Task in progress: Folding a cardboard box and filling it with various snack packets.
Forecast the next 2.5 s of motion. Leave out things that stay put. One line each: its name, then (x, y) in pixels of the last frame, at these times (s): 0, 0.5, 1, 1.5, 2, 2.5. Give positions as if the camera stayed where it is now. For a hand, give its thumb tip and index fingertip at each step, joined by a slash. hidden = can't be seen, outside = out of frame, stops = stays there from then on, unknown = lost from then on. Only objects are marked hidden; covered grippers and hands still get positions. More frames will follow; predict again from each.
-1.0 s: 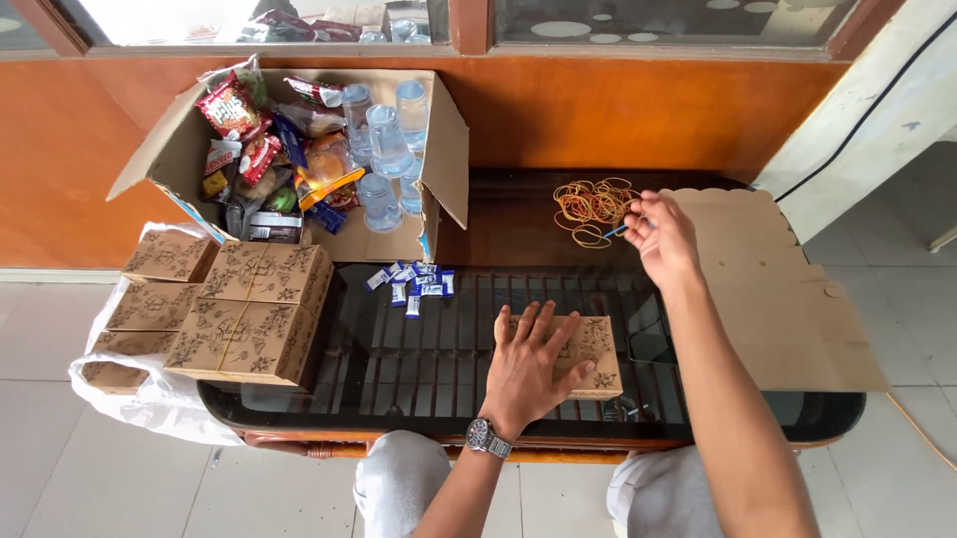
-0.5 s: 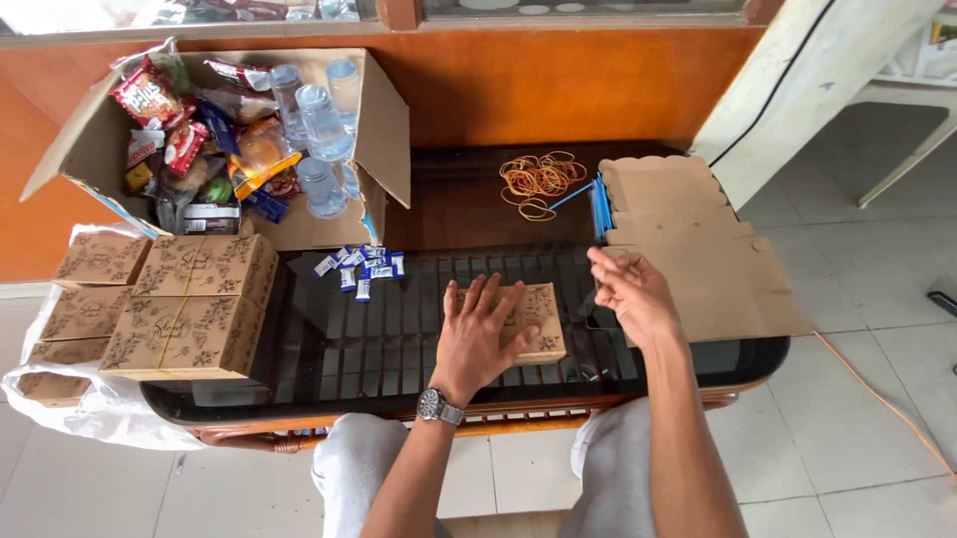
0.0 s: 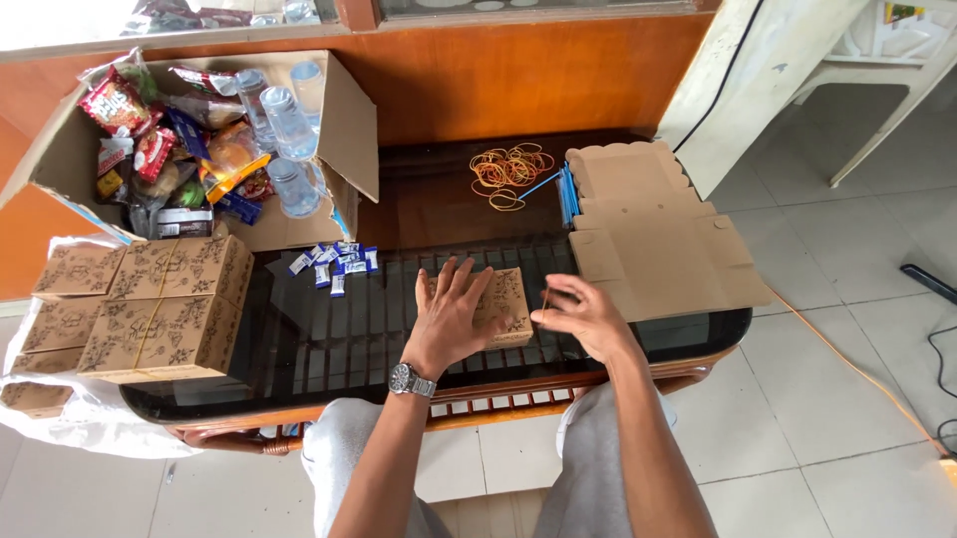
floral-printed brown cardboard snack box: (478, 309) (472, 310) (473, 306) (470, 315) (473, 326) (475, 328)
rubber band: (546, 296) (533, 303) (526, 297) (520, 301) hidden hidden
left hand: (508, 318)/(490, 271) (516, 346)/(530, 274) (511, 344)/(530, 267) (522, 365)/(522, 296) (526, 280)/(521, 283) (484, 232)/(468, 246)
right hand: (534, 324)/(549, 279) (527, 338)/(532, 272) (505, 324)/(518, 255) (507, 344)/(516, 258) (503, 350)/(511, 265) (515, 352)/(512, 268)

